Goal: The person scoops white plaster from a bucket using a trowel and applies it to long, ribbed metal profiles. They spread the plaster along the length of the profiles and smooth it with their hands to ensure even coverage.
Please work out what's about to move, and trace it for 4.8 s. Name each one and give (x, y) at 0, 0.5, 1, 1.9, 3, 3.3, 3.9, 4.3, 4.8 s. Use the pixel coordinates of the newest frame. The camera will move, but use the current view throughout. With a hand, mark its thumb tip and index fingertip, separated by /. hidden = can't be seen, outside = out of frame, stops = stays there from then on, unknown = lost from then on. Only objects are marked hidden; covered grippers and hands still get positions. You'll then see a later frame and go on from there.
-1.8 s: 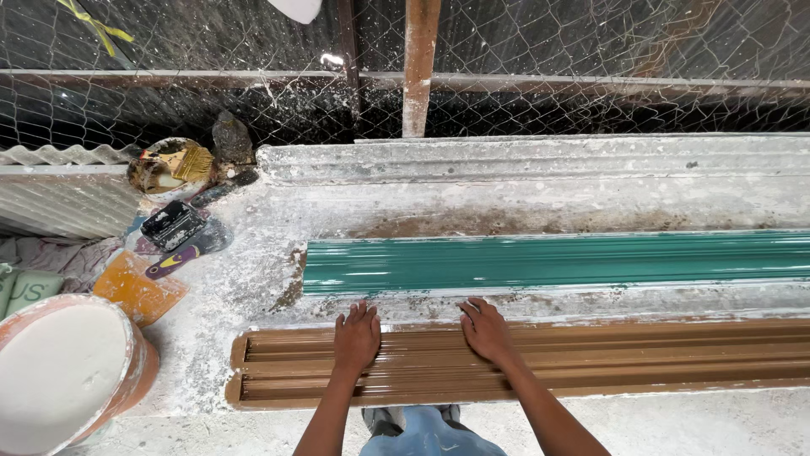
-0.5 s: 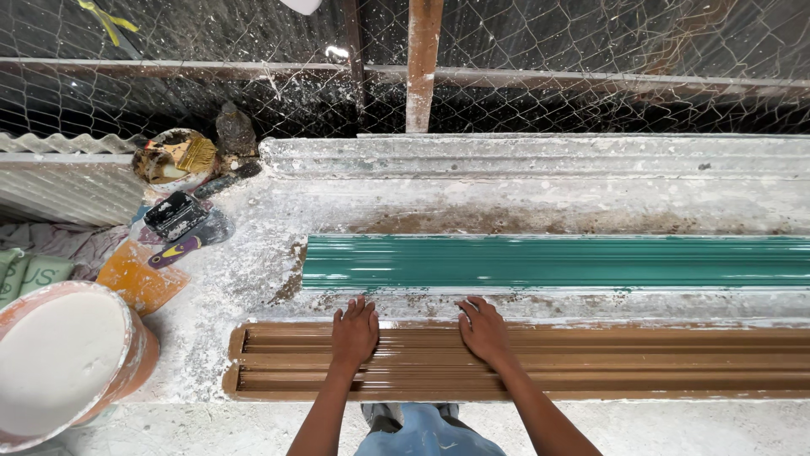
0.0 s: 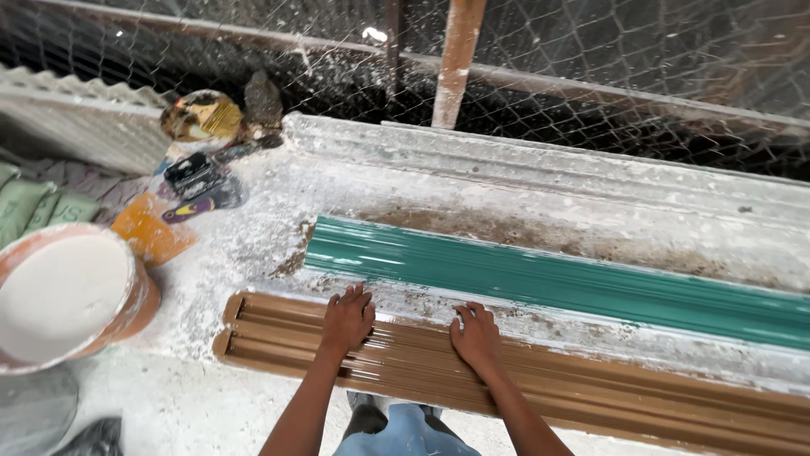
black rectangular plastic scoop: (194, 176) (194, 176) (251, 163) outside (89, 287) (106, 277) (135, 258) (214, 270) (276, 302)
left hand: (371, 304)/(369, 295) (304, 247)/(293, 235) (256, 173)/(243, 168) (145, 286)/(127, 250) (159, 283)/(166, 272) (149, 279)/(152, 264) (130, 257)/(145, 251) (214, 256)/(229, 261) (283, 287)/(289, 270)
right hand: (456, 320)/(459, 308) (436, 310)/(435, 295) (409, 311)/(410, 297) (377, 290)/(374, 279) (400, 306)/(398, 296) (397, 302)/(398, 290) (440, 327)/(438, 314) (465, 356)/(465, 343) (479, 397)/(477, 382)

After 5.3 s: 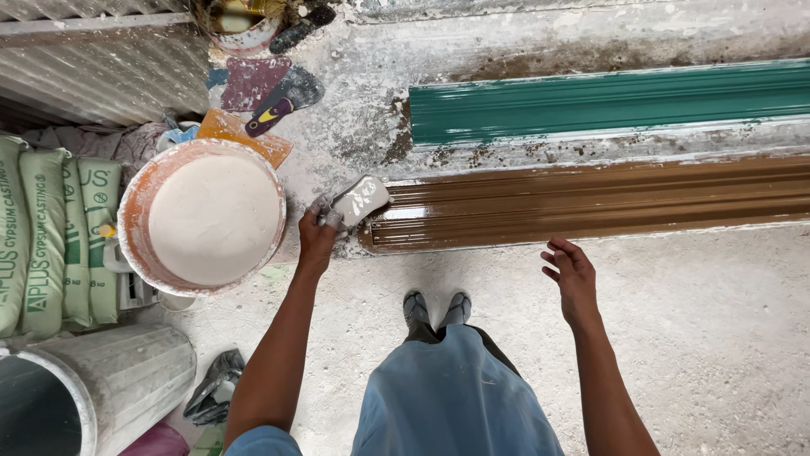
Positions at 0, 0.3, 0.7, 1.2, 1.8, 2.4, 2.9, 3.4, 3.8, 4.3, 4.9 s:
black rectangular plastic scoop: (358, 203) (364, 198) (398, 184) (441, 173) (558, 141) (747, 118) outside outside outside outside outside
left hand: (340, 212)/(332, 197) (345, 207)/(336, 192) (382, 191)/(371, 173) (428, 176)/(412, 161) (546, 144)/(528, 126) (743, 123)/(729, 101) outside outside outside outside outside
right hand: (559, 252)/(552, 242) (558, 255)/(553, 245) (571, 261)/(565, 249) (606, 277)/(599, 266) (715, 254)/(700, 246) outside outside outside outside outside outside

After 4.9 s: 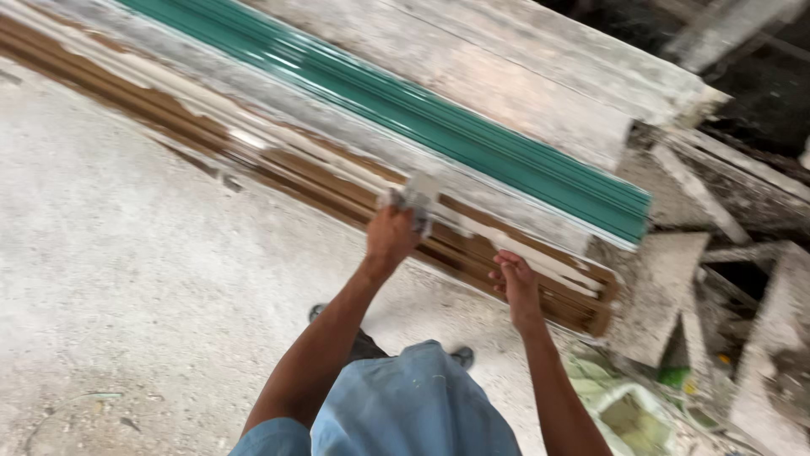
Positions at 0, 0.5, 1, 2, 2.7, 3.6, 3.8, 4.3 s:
black rectangular plastic scoop: (416, 199) (336, 170) (248, 127) (46, 37) outside outside outside outside
left hand: (423, 226)/(413, 209) (346, 202)/(340, 178) (257, 161)/(246, 158) (54, 66)/(41, 43) outside outside outside outside
right hand: (506, 264)/(502, 256) (401, 218)/(397, 212) (314, 166)/(309, 162) (129, 79)/(136, 79) (60, 58)/(65, 60) (84, 103)/(95, 99) stops

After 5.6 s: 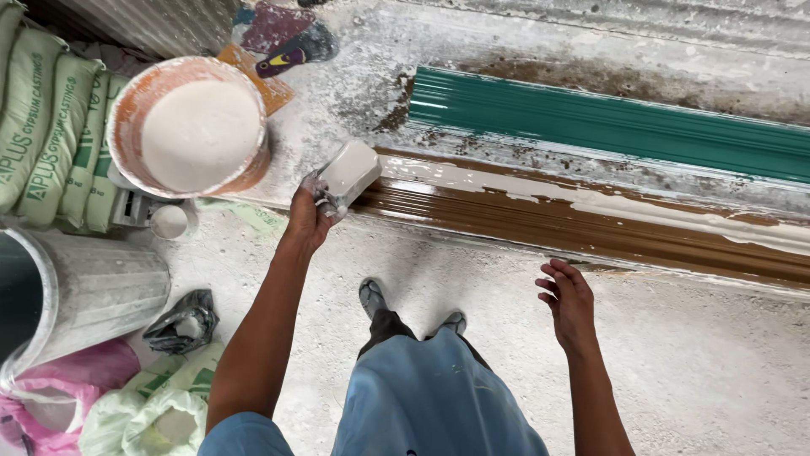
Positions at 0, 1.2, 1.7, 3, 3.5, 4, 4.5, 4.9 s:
black rectangular plastic scoop: (346, 176) (370, 177) (413, 179) (635, 194) (769, 215) outside outside outside
left hand: (321, 179)/(328, 173) (351, 181)/(347, 162) (401, 181)/(397, 162) (625, 198)/(625, 173) (762, 224)/(759, 200) outside outside outside
right hand: (559, 274)/(552, 263) (549, 296)/(544, 282) (538, 306)/(536, 293) (704, 333)/(695, 320) outside outside outside outside

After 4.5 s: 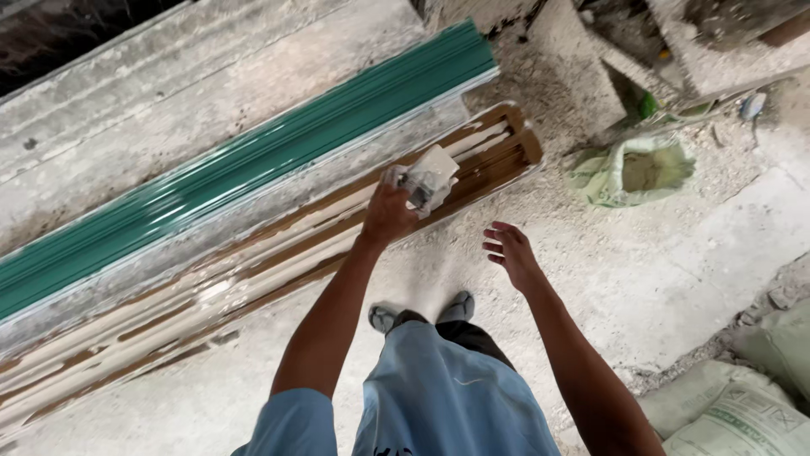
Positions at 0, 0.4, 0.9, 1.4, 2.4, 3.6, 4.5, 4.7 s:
black rectangular plastic scoop: (428, 176) (495, 143) (423, 174) (258, 267) (34, 368) outside outside outside
left hand: (421, 208)/(418, 182) (492, 177)/(485, 154) (436, 189)/(413, 167) (273, 273)/(247, 266) (63, 361)/(34, 360) outside outside outside
right hand: (499, 233)/(493, 226) (506, 209)/(500, 201) (510, 196)/(498, 192) (403, 229)/(393, 227) (149, 311)/(146, 312) outside outside outside

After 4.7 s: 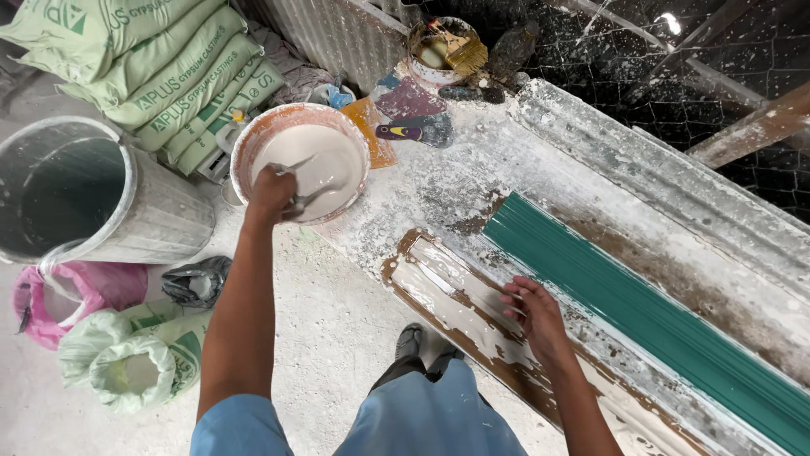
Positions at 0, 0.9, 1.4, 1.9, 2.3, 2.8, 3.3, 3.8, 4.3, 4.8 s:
black rectangular plastic scoop: (304, 181) (452, 203) (464, 207) (479, 211) (548, 246) (688, 295) outside outside outside outside
left hand: (288, 176)/(292, 176) (427, 196)/(434, 186) (449, 199)/(451, 191) (467, 207)/(469, 192) (538, 240)/(540, 225) (684, 290)/(667, 279) outside outside outside outside
right hand: (526, 290)/(515, 280) (577, 365)/(572, 351) (560, 392)/(558, 377) (558, 389)/(557, 374) (608, 435)/(605, 419) outside outside outside outside outside

